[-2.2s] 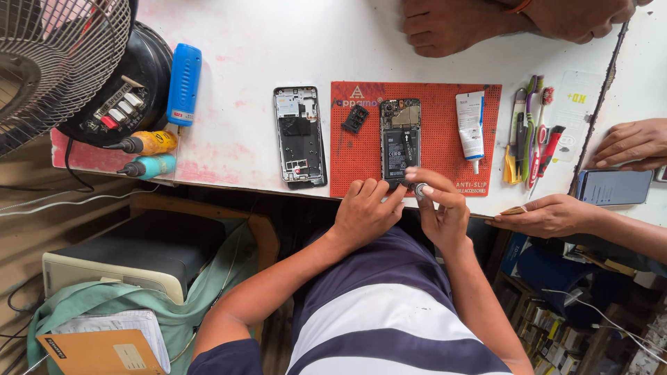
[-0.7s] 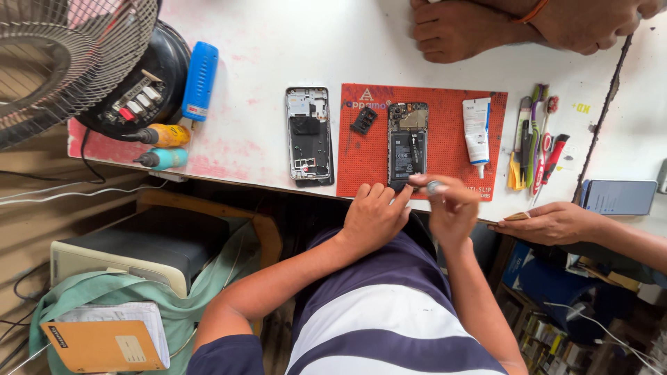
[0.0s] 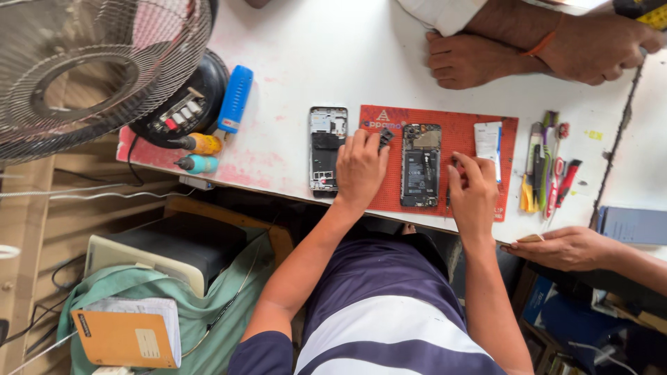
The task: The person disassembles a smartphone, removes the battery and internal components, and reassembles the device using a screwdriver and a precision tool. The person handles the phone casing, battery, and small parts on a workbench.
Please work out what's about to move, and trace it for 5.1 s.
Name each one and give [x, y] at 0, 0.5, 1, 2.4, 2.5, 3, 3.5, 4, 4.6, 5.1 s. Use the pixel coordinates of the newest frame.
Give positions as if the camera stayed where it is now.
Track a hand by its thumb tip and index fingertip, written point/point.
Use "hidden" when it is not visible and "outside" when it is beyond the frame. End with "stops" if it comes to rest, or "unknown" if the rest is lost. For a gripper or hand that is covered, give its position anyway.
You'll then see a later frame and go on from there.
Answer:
opened smartphone body: [421, 165] [421, 165] [421, 165] [421, 165] [421, 165] [422, 144] [420, 135] [417, 135] [417, 138] [416, 143]
silver and black phone midframe: [327, 149] [327, 149] [331, 140] [438, 134] [437, 132] [431, 111] [425, 100] [417, 99] [412, 106] [412, 116]
dark gray precision screwdriver: [450, 187] [451, 167] stops
left hand: [392, 149]/[379, 133] [317, 153]/[307, 143] [317, 153]/[311, 140] [430, 111]/[434, 81] [431, 106]/[435, 77] [424, 87]/[421, 56] [416, 74]/[413, 47] [407, 70]/[405, 44] [396, 101]/[391, 77] [402, 112]/[394, 89]
right hand: [450, 164]/[454, 150] [388, 185]/[387, 175] [373, 187]/[371, 173] [458, 166]/[477, 139] [453, 158]/[473, 131] [446, 113]/[450, 92] [427, 79]/[421, 54] [416, 80]/[411, 54] [416, 97]/[426, 74] [420, 80]/[432, 56]

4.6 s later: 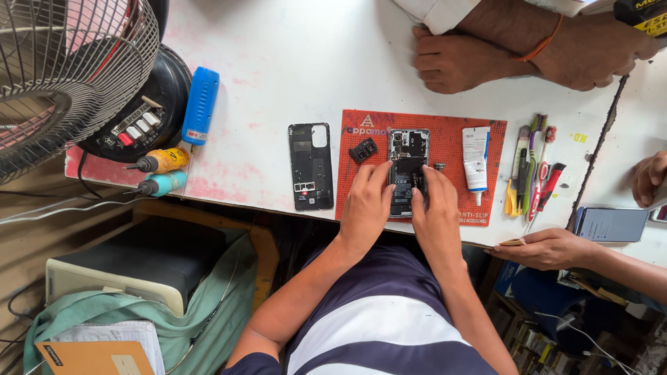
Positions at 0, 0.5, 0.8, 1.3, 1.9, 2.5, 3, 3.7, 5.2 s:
opened smartphone body: [406, 175] [405, 180] [404, 180] [405, 181] [401, 251] [387, 261] [388, 271] [389, 277] [384, 273]
silver and black phone midframe: [406, 172] [407, 183] [407, 187] [407, 186] [426, 266] [440, 289] [443, 305] [445, 315] [436, 306]
left hand: [394, 186]/[388, 161] [399, 196]/[390, 168] [399, 199]/[389, 170] [393, 187]/[383, 165] [419, 221]/[427, 212] [433, 241]/[440, 233] [437, 259]/[441, 250] [451, 263]/[452, 264] [452, 277]/[451, 262]
right hand: [415, 187]/[426, 163] [419, 169]/[432, 143] [414, 167]/[433, 142] [422, 163]/[426, 145] [462, 231]/[447, 219] [483, 250]/[464, 248] [485, 266]/[469, 267] [485, 273]/[471, 272] [457, 271]/[449, 262]

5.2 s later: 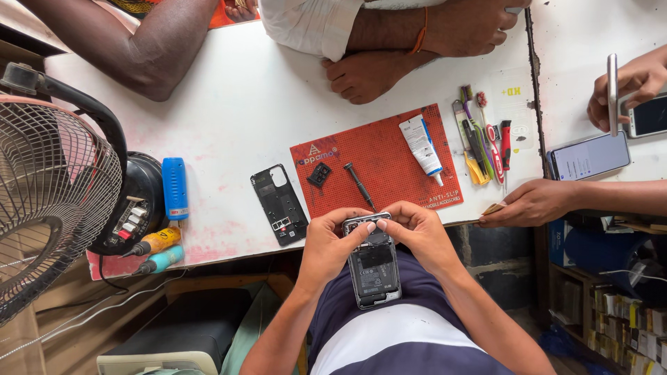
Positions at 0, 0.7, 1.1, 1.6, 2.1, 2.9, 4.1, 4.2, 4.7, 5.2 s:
opened smartphone body: [372, 261] [376, 259] [373, 259] [374, 259] [376, 275] [384, 284] [384, 273] [384, 271] [369, 279] [381, 287]
silver and black phone midframe: [372, 259] [376, 257] [373, 257] [374, 257] [376, 272] [385, 282] [384, 271] [385, 269] [369, 279] [381, 287]
left hand: [371, 227]/[371, 216] [357, 224]/[371, 212] [353, 231]/[365, 209] [365, 244]/[363, 203] [368, 249]/[376, 208] [378, 280]/[383, 232] [378, 257]/[378, 219] [377, 254]/[375, 219] [345, 285]/[358, 270] [356, 300]/[366, 283]
right hand: [382, 222]/[376, 217] [394, 225]/[387, 206] [391, 230]/[385, 207] [393, 226]/[385, 207] [410, 233]/[402, 213] [400, 253]/[395, 236] [402, 246]/[400, 216] [404, 240]/[401, 213] [406, 258]/[399, 237] [388, 288]/[385, 283]

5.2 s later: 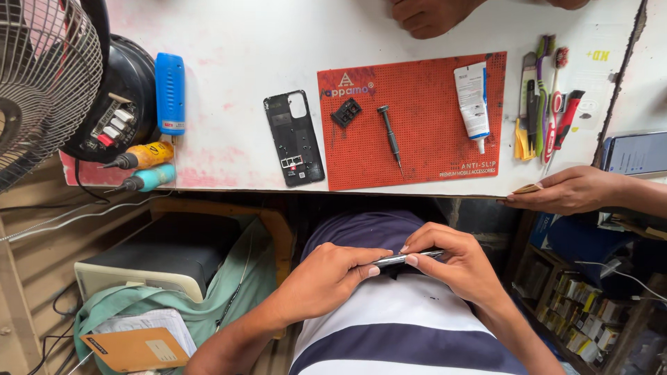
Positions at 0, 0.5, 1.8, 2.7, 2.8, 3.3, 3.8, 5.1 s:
opened smartphone body: [404, 259] [386, 253] [408, 268] [425, 291] [426, 292] [432, 284] [435, 274] [433, 194]
silver and black phone midframe: [404, 259] [386, 253] [408, 270] [425, 293] [425, 294] [432, 286] [434, 276] [432, 196]
left hand: [376, 270]/[389, 253] [357, 253]/[365, 240] [388, 232]/[396, 218] [411, 254]/[416, 245] [411, 251]/[415, 245] [413, 252]/[426, 249] [407, 267]/[424, 263] [398, 207]/[425, 204]
right hand: [409, 260]/[407, 254] [405, 249]/[407, 248] [440, 243]/[435, 224] [460, 251]/[452, 243] [458, 252]/[452, 244] [477, 242]/[466, 236] [482, 228]/[471, 225] [457, 251]/[459, 216]

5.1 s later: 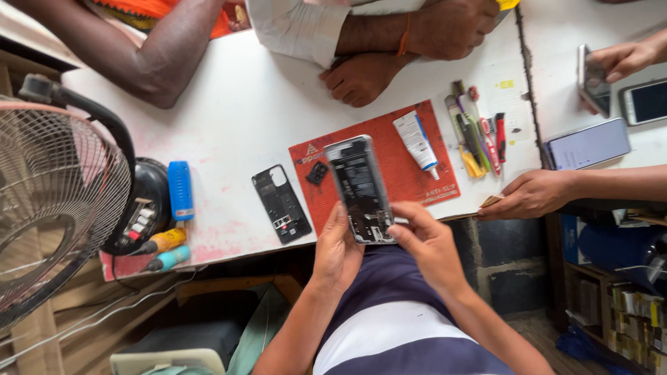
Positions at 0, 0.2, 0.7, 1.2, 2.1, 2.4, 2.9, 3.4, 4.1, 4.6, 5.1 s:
opened smartphone body: [360, 191] [358, 195] [358, 231] [360, 233] [363, 223] [369, 224] [371, 229] [369, 230] [371, 237] stops
left hand: [338, 207]/[356, 199] [335, 208]/[352, 194] [295, 212]/[314, 220] [322, 226]/[323, 230] [366, 249]/[359, 236] [362, 257]/[356, 239] [357, 262]/[350, 247] [360, 265]/[353, 252] [362, 269]/[356, 254] [348, 271]/[342, 257] [344, 266]/[339, 251]
right hand: [390, 230]/[387, 204] [400, 231]/[394, 212] [397, 257]/[401, 244] [386, 253]/[389, 237] [374, 246]/[379, 231] [383, 247]/[388, 230] [397, 252]/[400, 235] [392, 253]/[399, 237] [393, 260]/[399, 241] [413, 259]/[412, 243] [416, 255]/[415, 235]

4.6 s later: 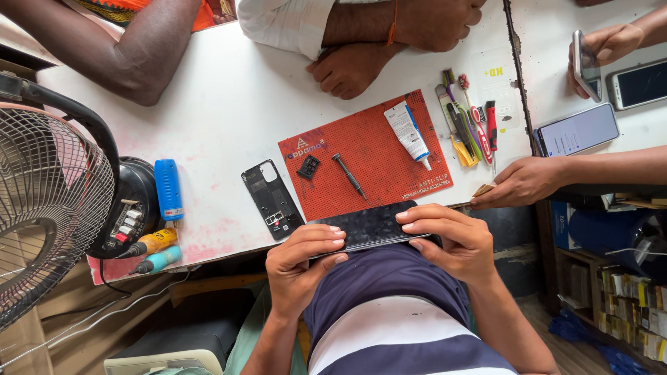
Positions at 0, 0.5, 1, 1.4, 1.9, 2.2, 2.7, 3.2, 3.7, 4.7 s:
opened smartphone body: [367, 227] [368, 223] [364, 223] [363, 223] [364, 233] [334, 233] [325, 269] [340, 294] [343, 280] [325, 307]
left hand: [347, 258]/[340, 244] [342, 253]/[337, 238] [340, 252]/[333, 237] [337, 254]/[332, 239] [346, 257]/[340, 223] [331, 261]/[326, 246] [265, 282]/[276, 266] [336, 320]/[319, 306] [340, 310]/[324, 301] [290, 349]/[289, 322]
right hand: [412, 243]/[411, 227] [415, 239]/[414, 219] [405, 243]/[407, 218] [395, 245]/[401, 211] [388, 249]/[387, 226] [350, 260]/[348, 234] [368, 280]/[365, 261] [369, 310]/[372, 296] [363, 304]/[368, 288] [357, 326]/[365, 308]

